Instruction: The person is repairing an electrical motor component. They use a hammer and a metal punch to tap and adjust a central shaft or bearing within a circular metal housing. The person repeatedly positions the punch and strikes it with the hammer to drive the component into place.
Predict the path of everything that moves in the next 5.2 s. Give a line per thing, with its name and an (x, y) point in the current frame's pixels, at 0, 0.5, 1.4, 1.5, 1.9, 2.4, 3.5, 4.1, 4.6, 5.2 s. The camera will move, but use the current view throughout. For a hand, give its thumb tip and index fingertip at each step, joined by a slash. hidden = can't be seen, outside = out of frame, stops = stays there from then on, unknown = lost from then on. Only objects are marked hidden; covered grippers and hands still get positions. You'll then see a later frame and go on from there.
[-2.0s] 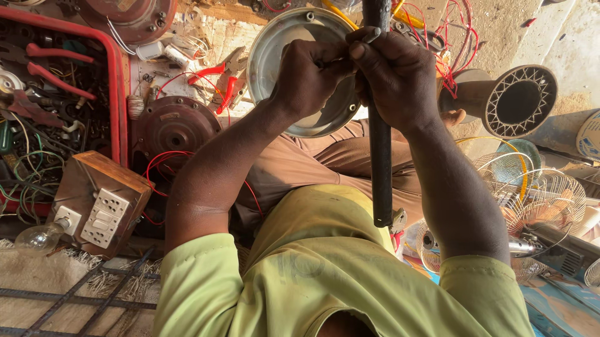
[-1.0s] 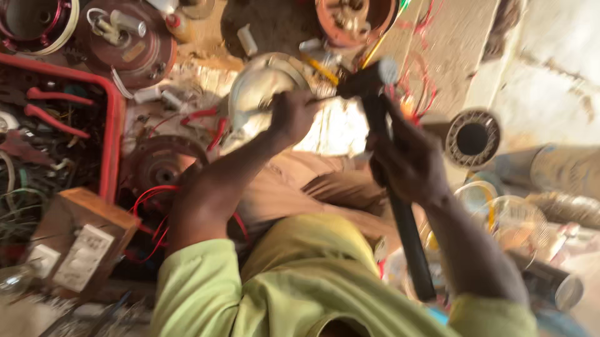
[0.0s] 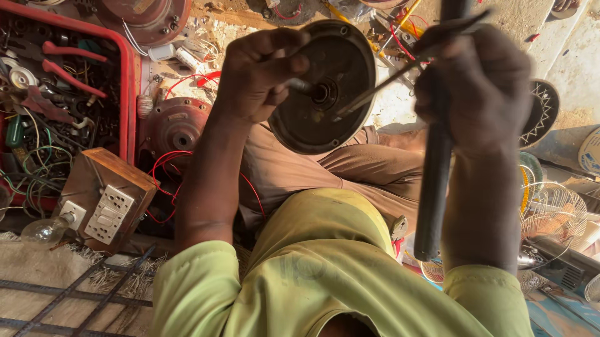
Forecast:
black-handled hammer: (442, 117) (499, 130) (429, 122) (420, 116) (382, 110) (380, 104) (427, 143) (406, 147) (392, 148) (385, 146)
thin metal punch rod: (412, 66) (488, 77) (410, 86) (402, 83) (374, 70) (369, 61) (349, 45) outside (234, 6) (227, 28)
round silver motor housing: (321, 89) (311, 90) (312, 100) (312, 100) (314, 98) (313, 91) (306, 52) (282, 19) stops
dark steel motor shaft: (300, 86) (279, 87) (316, 85) (314, 85) (325, 65) (343, 64) (336, 52) (290, 23) (260, 41) (263, 56)
left hand: (304, 68)/(305, 43) (231, 55)/(244, 51) (357, 62)/(350, 59) (355, 64)/(351, 61) (345, 77)/(354, 63) (366, 73)/(366, 67) (367, 34)/(367, 20) outside outside (189, 11)/(206, 8)
right hand: (457, 47)/(436, 57) (560, 68)/(539, 67) (445, 65)/(442, 67) (433, 62)/(428, 63) (387, 53)/(382, 55) (380, 49)/(374, 51) (423, 116)/(440, 72) (389, 114)/(407, 79) (374, 123)/(383, 90) (362, 108)/(369, 85)

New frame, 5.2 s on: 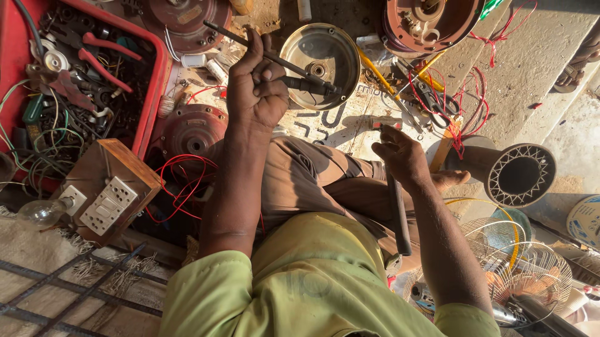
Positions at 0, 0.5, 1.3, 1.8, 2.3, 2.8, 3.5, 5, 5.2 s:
thin metal punch rod: (270, 56) (262, 76) (246, 107) (264, 105) (257, 106) (259, 89) stops
dark steel motor shaft: (302, 84) (294, 98) (335, 121) (322, 116) (325, 121) (321, 106) (279, 104) (343, 97) (341, 103)
left hand: (249, 36)/(264, 36) (244, 61)/(255, 59) (221, 107)/(236, 105) (244, 107)/(251, 103) (237, 104)/(246, 105) (271, 101)/(285, 107) (266, 98)/(287, 105) (337, 105)/(345, 110) (338, 105)/(347, 110)
right hand: (375, 147)/(385, 129) (341, 136)/(343, 110) (357, 119)/(354, 117) (337, 115)/(335, 116) (334, 122)/(335, 121) (336, 107)/(330, 110) (452, 137)/(457, 125) (336, 124)/(337, 125) (338, 128)/(340, 129)

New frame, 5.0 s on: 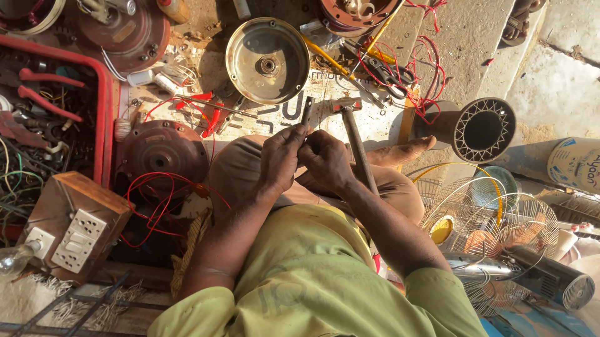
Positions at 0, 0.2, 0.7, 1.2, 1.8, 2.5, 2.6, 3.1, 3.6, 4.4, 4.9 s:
dark steel motor shaft: (305, 122) (305, 127) (289, 126) (291, 135) (308, 133) (325, 133) (326, 132) (304, 117) (304, 129) (73, 128) hidden
left hand: (300, 130)/(310, 132) (302, 130)/(311, 132) (286, 126)/(297, 125) (292, 131)/(303, 129) (306, 138)/(317, 134) (321, 143)/(325, 140) (325, 146)/(328, 142) (297, 129)/(308, 123) (296, 139)/(303, 125) (59, 130)/(62, 133) (19, 147)/(11, 154)
right hand: (304, 149)/(305, 149) (306, 152)/(309, 152) (340, 142)/(340, 142) (309, 152)/(306, 141) (314, 151)/(311, 153) (324, 152)/(321, 154) (326, 153)/(323, 155) (323, 143)/(318, 137) (305, 146)/(304, 146) (382, 118)/(383, 114) (359, 122)/(362, 124)

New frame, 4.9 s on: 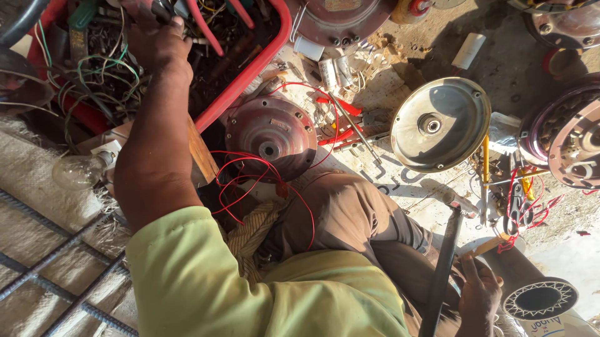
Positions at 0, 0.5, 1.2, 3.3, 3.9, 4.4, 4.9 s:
black-handled hammer: (444, 267) (444, 267) (444, 267) (442, 286) (518, 225) (517, 219) (531, 224)
round silver motor housing: (440, 124) (440, 124) (440, 124) (427, 151) hidden hidden hidden
steel motor shaft with holes: (165, 11) (204, 103) (320, 187) hidden hidden hidden hidden
left hand: (175, 19)/(161, 18) (233, 137)/(218, 95) (342, 209)/(343, 184) (428, 146)/(432, 143) unknown
right hand: (468, 260)/(465, 259) (457, 256)/(454, 253) (468, 271)/(465, 265) (472, 259)/(457, 253) (519, 237)/(541, 227) (519, 232)/(534, 221) (525, 237)/(547, 221)

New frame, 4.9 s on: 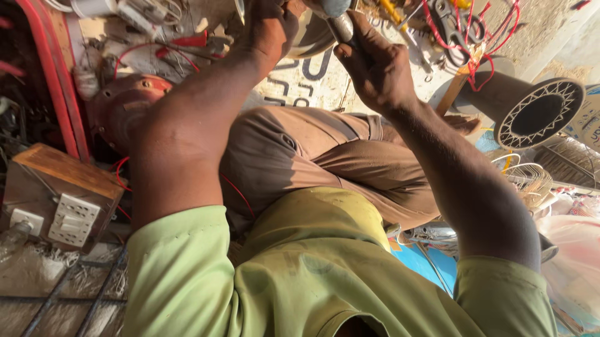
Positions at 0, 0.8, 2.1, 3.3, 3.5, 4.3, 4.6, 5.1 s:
black-handled hammer: (341, 21) (375, 98) (420, 154) hidden hidden (442, 119) (446, 150) (415, 183)
thin metal punch rod: (192, 51) (192, 51) (375, 88) (358, 30) (344, 35) (315, 10) (337, 30) (312, 60)
round silver motor housing: hidden (284, 20) (283, 12) (313, 40) (309, 42) (290, 21) (303, 30) (284, 56)
steel motor shaft with holes: hidden (281, 11) (281, 11) (313, 38) (318, 43) (302, 27) (320, 45) hidden
right hand: (341, 42)/(346, 2) (372, 116)/(380, 82) (378, 113)/(373, 97) (376, 29)/(378, 17) (363, 40)/(368, 23) (454, 85)/(444, 56) (433, 121)/(465, 58) (422, 119)/(429, 78)

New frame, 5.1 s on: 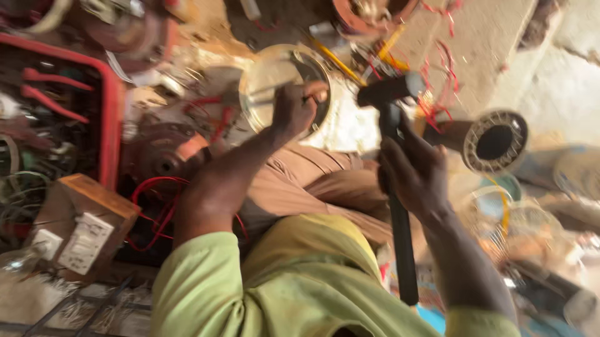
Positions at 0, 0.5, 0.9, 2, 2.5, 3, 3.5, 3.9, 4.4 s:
black-handled hammer: (397, 187) (386, 131) (376, 118) (444, 154) (384, 121) (377, 121) (441, 150) (425, 164) (417, 125)
thin metal punch rod: (314, 95) (323, 47) (344, 62) (423, 111) (365, 76) (358, 80) (342, 58) (347, 76) (342, 40)
round silver motor housing: (285, 92) (300, 85) (303, 86) (305, 76) (317, 74) (321, 78) (315, 67) (311, 67) (318, 69)
left hand: (327, 78)/(335, 69) (331, 63)/(333, 64) (337, 78)/(324, 71) (309, 51)/(300, 54) (319, 63)/(315, 49) (353, 86)/(357, 71) (350, 66)/(350, 59) (356, 76)/(355, 65) (346, 59)/(345, 65)
right hand: (394, 130)/(398, 97) (367, 89)/(376, 63) (355, 57)/(350, 52) (463, 112)/(454, 107) (373, 78)/(371, 68) (359, 80)/(358, 68) (429, 116)/(451, 68) (403, 132)/(408, 89) (392, 87)/(400, 62)

